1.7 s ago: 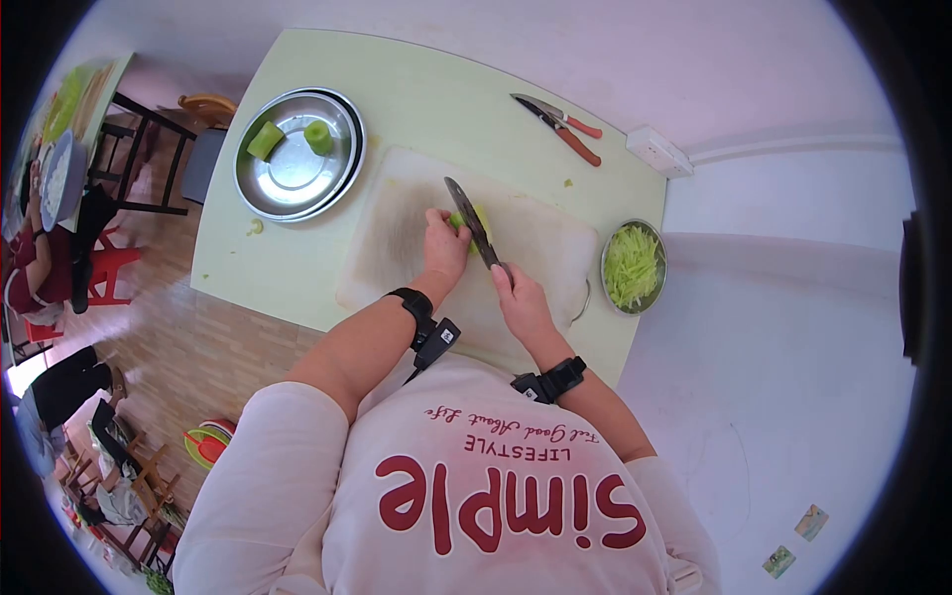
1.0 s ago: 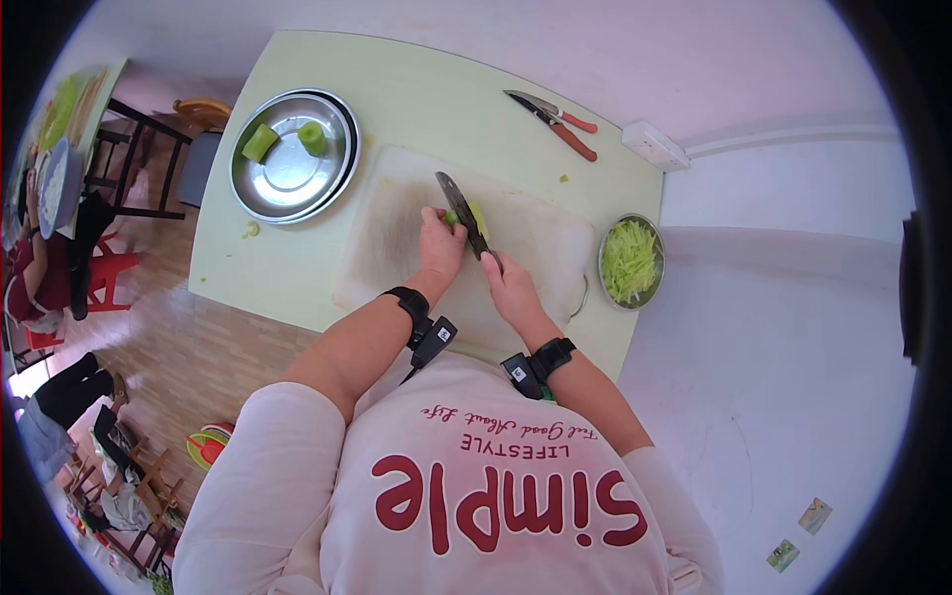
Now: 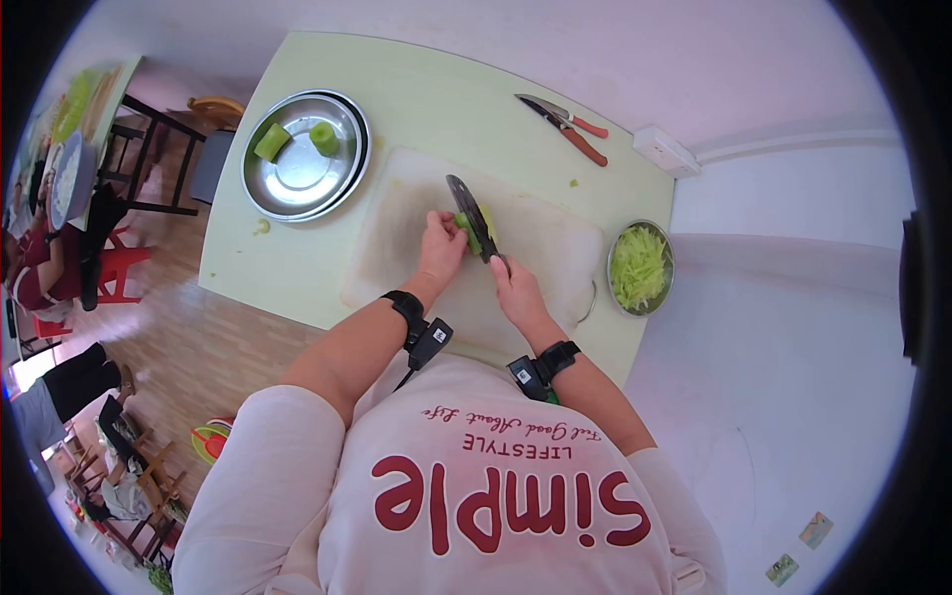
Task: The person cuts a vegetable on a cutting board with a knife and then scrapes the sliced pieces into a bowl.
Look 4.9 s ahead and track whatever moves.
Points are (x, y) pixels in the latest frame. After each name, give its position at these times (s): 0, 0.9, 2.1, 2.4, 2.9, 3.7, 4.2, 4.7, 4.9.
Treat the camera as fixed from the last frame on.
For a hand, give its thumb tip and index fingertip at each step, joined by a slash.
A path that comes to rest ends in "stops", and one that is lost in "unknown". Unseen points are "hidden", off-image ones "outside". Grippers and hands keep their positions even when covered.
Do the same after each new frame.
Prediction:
left hand: (462, 229)/(450, 217) (466, 228)/(450, 218) (462, 229)/(447, 216) (463, 231)/(457, 237) stops

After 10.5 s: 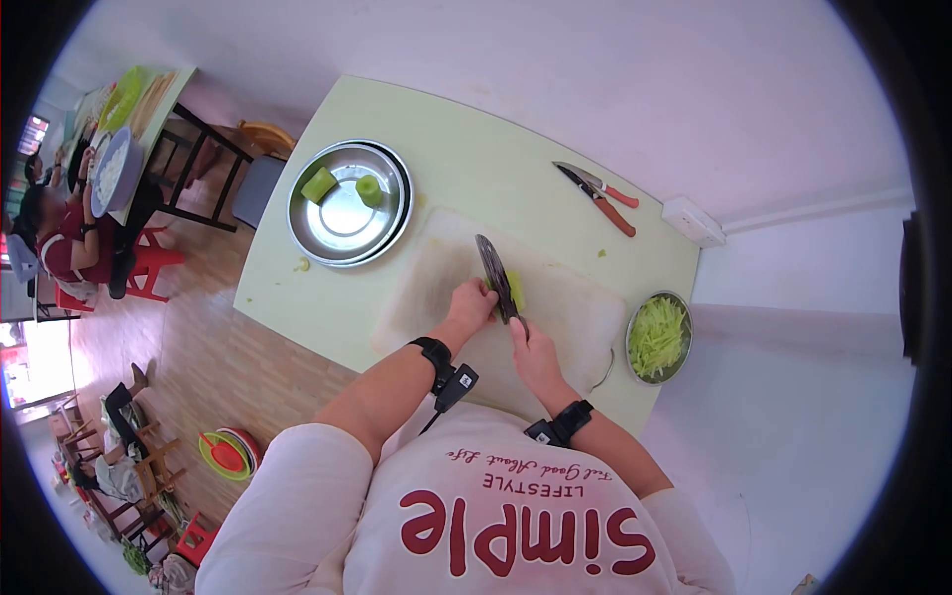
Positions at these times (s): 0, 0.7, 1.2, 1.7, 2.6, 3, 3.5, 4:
large patterned kitchen knife: (498, 281) (534, 276) (555, 297) (538, 328) (564, 325) (572, 308) stops
thin celtuce slice: hidden hidden (567, 286) (540, 316) (522, 266) (501, 284) (512, 307) (542, 318)
left hand: (494, 294)/(487, 300) (492, 292)/(490, 298) (506, 291)/(504, 269) (528, 316)/(534, 305) (523, 268)/(517, 269) (499, 290)/(500, 289) (510, 316)/(514, 309) (494, 309)/(486, 277)
right hand: (513, 323)/(513, 330) (553, 326)/(544, 326) (563, 346)/(580, 332) (551, 367)/(567, 361) (573, 377)/(584, 369) (577, 359)/(587, 344) (527, 314)/(526, 317) (548, 321)/(549, 323)

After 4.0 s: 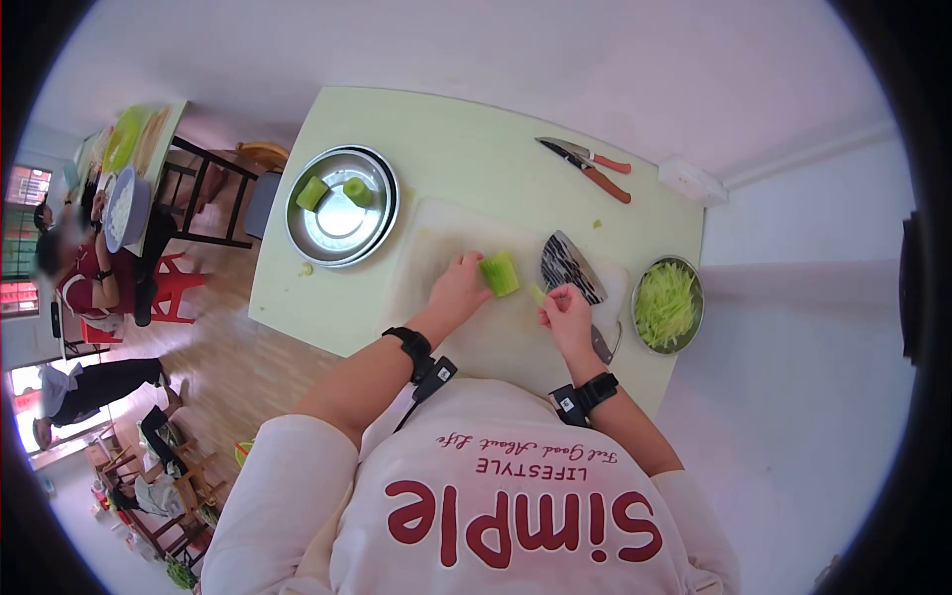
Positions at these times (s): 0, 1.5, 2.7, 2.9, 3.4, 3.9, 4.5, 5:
large patterned kitchen knife: (574, 281) (574, 281) (574, 281) (574, 281) (574, 283) (585, 278) (629, 278) (641, 290)
left hand: (488, 292)/(478, 261) (500, 297)/(492, 252) (488, 298)/(480, 257) (490, 296)/(482, 254) (506, 293)/(488, 251) (501, 295)/(485, 252) (542, 292)/(537, 288) (564, 334)/(565, 327)
right hand: (545, 299)/(547, 300) (508, 299)/(517, 285) (506, 290)/(510, 294) (503, 289)/(510, 296) (577, 336)/(592, 318) (589, 334)/(602, 323) (617, 330)/(628, 326) (626, 341)/(638, 336)

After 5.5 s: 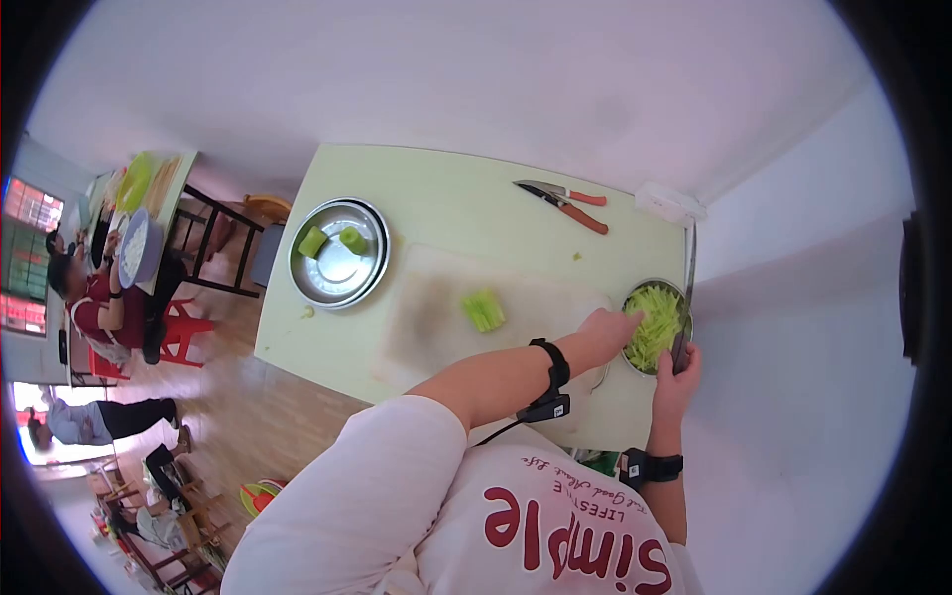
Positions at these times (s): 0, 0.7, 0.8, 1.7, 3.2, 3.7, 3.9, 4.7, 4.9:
large patterned kitchen knife: (689, 302) (537, 297) (533, 298) (505, 302) (491, 311) stops
left hand: (621, 336)/(616, 333) (499, 334)/(504, 299) unknown
right hand: (665, 351)/(677, 346) (538, 344)/(546, 330) (535, 343)/(544, 328) (514, 341)/(525, 331) (497, 351)/(514, 336) (495, 350)/(513, 333) (498, 349)/(515, 333) (498, 356)/(516, 341) (498, 357)/(516, 341)

